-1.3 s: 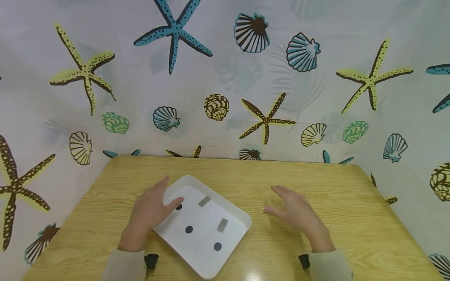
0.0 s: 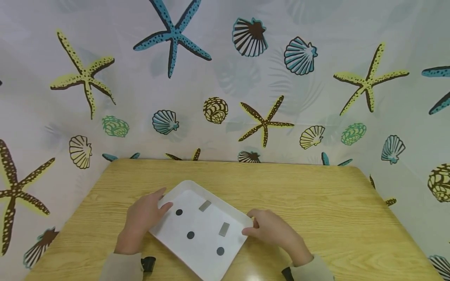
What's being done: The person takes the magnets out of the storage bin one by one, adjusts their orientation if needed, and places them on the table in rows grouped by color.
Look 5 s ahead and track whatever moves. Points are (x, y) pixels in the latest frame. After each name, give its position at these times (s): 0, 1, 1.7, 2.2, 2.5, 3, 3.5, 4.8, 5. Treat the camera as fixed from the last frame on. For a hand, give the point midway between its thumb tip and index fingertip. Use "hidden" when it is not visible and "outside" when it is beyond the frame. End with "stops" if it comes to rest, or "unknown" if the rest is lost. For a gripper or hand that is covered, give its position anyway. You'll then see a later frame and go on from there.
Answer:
silver rectangular magnet: (224, 229) (224, 229) (224, 229) (224, 229) (224, 229) (224, 229) (224, 229) (230, 205) (228, 206)
left hand: (163, 191) (166, 194) (162, 197) (158, 198) (154, 200) (154, 202) (156, 204) stops
right hand: (231, 217) (233, 210) (236, 205) (235, 204) (233, 206) (231, 202) (230, 198) (213, 206) (212, 206)

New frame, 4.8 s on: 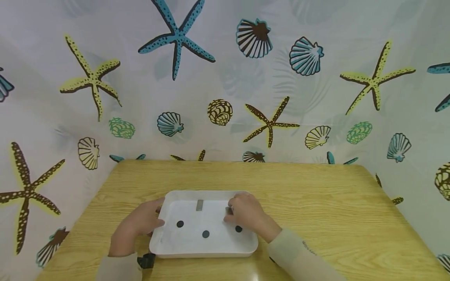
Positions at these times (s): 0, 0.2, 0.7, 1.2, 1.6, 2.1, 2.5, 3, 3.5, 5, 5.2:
silver rectangular magnet: (229, 212) (228, 212) (225, 214) (224, 216) (226, 210) (230, 199) (239, 196) (259, 195) (271, 195) (271, 207) (271, 207)
right hand: (216, 209) (216, 208) (213, 207) (213, 209) (214, 204) (218, 195) (226, 192) (244, 191) (255, 191) (255, 199) (254, 200)

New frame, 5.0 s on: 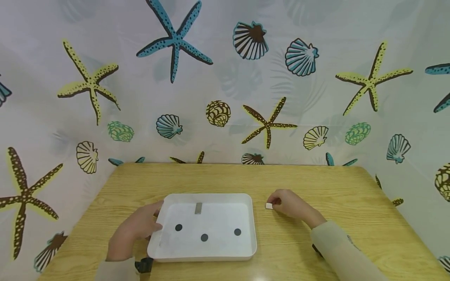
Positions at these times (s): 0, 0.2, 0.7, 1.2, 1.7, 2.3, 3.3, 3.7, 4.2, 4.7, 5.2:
left hand: (160, 205) (160, 206) (160, 206) (160, 207) (163, 213) (163, 215) (160, 223) unknown
right hand: (254, 199) (254, 200) (255, 200) (253, 195) (248, 192) (233, 191) (215, 191) (206, 192) (196, 195) (191, 200) (190, 206)

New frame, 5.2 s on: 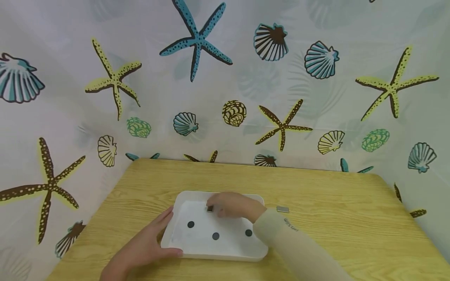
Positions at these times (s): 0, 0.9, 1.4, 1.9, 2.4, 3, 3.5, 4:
silver rectangular magnet: (210, 208) (215, 213) (214, 213) (212, 213) (210, 215) (213, 215) (221, 207) (237, 202)
right hand: (203, 204) (208, 207) (206, 208) (204, 210) (206, 208) (208, 208) (216, 200) (232, 197)

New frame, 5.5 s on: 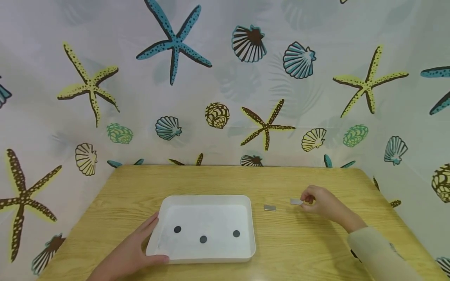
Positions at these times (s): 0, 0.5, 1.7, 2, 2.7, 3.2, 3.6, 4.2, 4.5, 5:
right hand: (282, 198) (282, 204) (280, 203) (280, 203) (266, 193) (250, 192) (234, 196) (212, 212) (205, 219) (198, 230)

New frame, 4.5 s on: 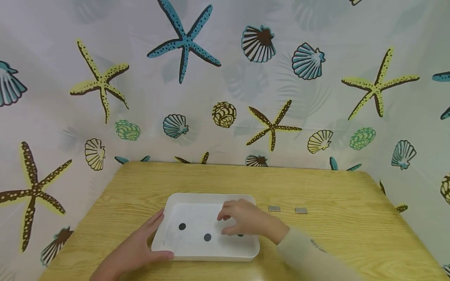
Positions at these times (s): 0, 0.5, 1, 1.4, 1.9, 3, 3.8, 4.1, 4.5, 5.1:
black round magnet: (207, 237) (207, 237) (207, 241) (204, 247) (205, 246) (223, 225) (249, 218) (259, 218) (270, 222) (276, 229)
right hand: (210, 217) (203, 228) (199, 232) (198, 234) (195, 236) (213, 217) (236, 211) (245, 211) (255, 214) (261, 221)

